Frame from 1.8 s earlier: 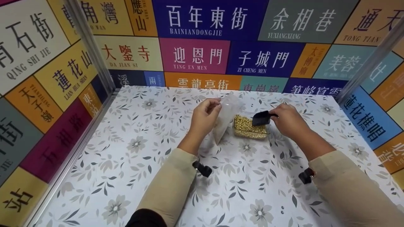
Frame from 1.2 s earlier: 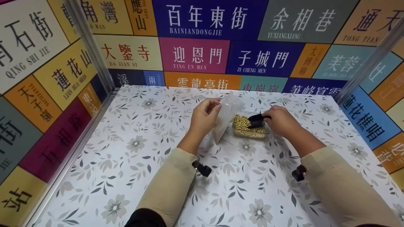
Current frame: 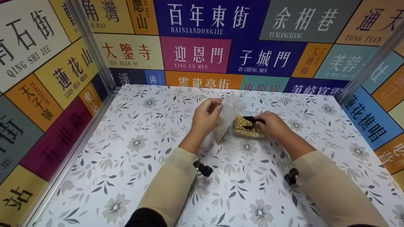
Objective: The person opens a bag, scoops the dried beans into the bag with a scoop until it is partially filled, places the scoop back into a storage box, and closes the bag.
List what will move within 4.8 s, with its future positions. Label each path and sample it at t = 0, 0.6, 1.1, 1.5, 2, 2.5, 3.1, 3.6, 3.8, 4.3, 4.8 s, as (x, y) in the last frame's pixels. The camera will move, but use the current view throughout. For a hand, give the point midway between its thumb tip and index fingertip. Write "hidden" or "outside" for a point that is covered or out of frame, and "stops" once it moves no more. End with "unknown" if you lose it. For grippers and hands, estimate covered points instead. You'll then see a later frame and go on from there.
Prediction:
black plastic scoop: (250, 122) (252, 119) (257, 118) (261, 112) (264, 100) (251, 96) (250, 96) (265, 99) (266, 109) (263, 122) (261, 125)
right hand: (259, 118) (265, 115) (271, 115) (277, 109) (280, 97) (267, 92) (266, 92) (281, 96) (281, 105) (278, 118) (275, 120)

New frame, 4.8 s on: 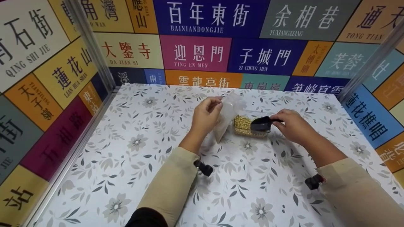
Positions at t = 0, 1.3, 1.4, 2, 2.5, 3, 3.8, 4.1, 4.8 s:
black plastic scoop: (262, 124) (256, 125) (256, 125) (254, 124) (255, 121) (263, 113) (252, 96) (250, 95) (265, 97)
right hand: (275, 118) (266, 121) (265, 122) (263, 121) (270, 117) (278, 110) (269, 92) (266, 91) (280, 94)

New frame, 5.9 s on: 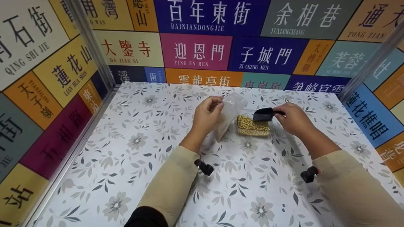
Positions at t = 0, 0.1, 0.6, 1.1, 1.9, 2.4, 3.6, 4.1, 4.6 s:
black plastic scoop: (264, 115) (264, 115) (258, 119) (252, 119) (251, 119) (255, 116) (252, 94) (248, 93) (252, 93)
right hand: (277, 110) (277, 110) (270, 114) (263, 114) (263, 115) (270, 112) (268, 90) (264, 88) (269, 88)

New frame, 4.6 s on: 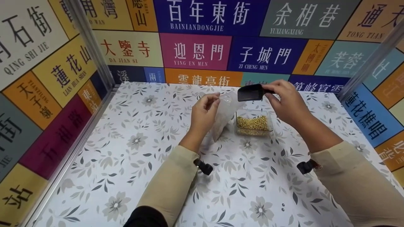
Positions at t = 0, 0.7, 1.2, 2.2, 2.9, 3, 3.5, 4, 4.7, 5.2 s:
black plastic scoop: (251, 93) (265, 113) (262, 123) (252, 124) (252, 123) (252, 122) (255, 118) (263, 108) (252, 92) (251, 93)
right hand: (268, 88) (280, 107) (274, 118) (261, 120) (263, 119) (263, 119) (271, 114) (279, 105) (269, 88) (267, 88)

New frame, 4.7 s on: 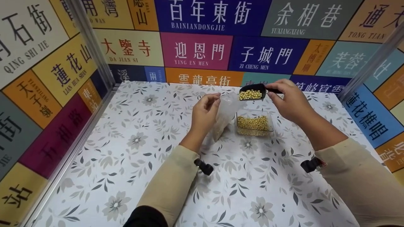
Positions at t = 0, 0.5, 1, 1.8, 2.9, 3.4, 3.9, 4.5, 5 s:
black plastic scoop: (253, 92) (252, 93) (265, 94) (263, 115) (249, 120) (248, 120) (253, 117) (260, 104) (257, 96)
right hand: (270, 88) (269, 88) (280, 90) (275, 110) (260, 115) (261, 115) (268, 112) (276, 102) (274, 92)

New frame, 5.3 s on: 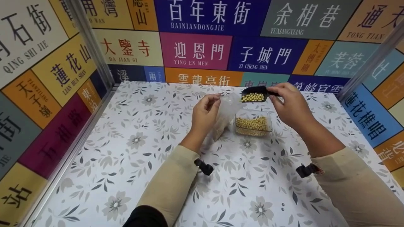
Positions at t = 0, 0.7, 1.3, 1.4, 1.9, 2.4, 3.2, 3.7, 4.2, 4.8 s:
black plastic scoop: (255, 95) (258, 96) (265, 115) (265, 117) (264, 123) (256, 123) (250, 123) (250, 122) (257, 115) (259, 98)
right hand: (271, 90) (274, 92) (280, 109) (280, 112) (275, 117) (267, 118) (261, 119) (263, 118) (273, 112) (276, 95)

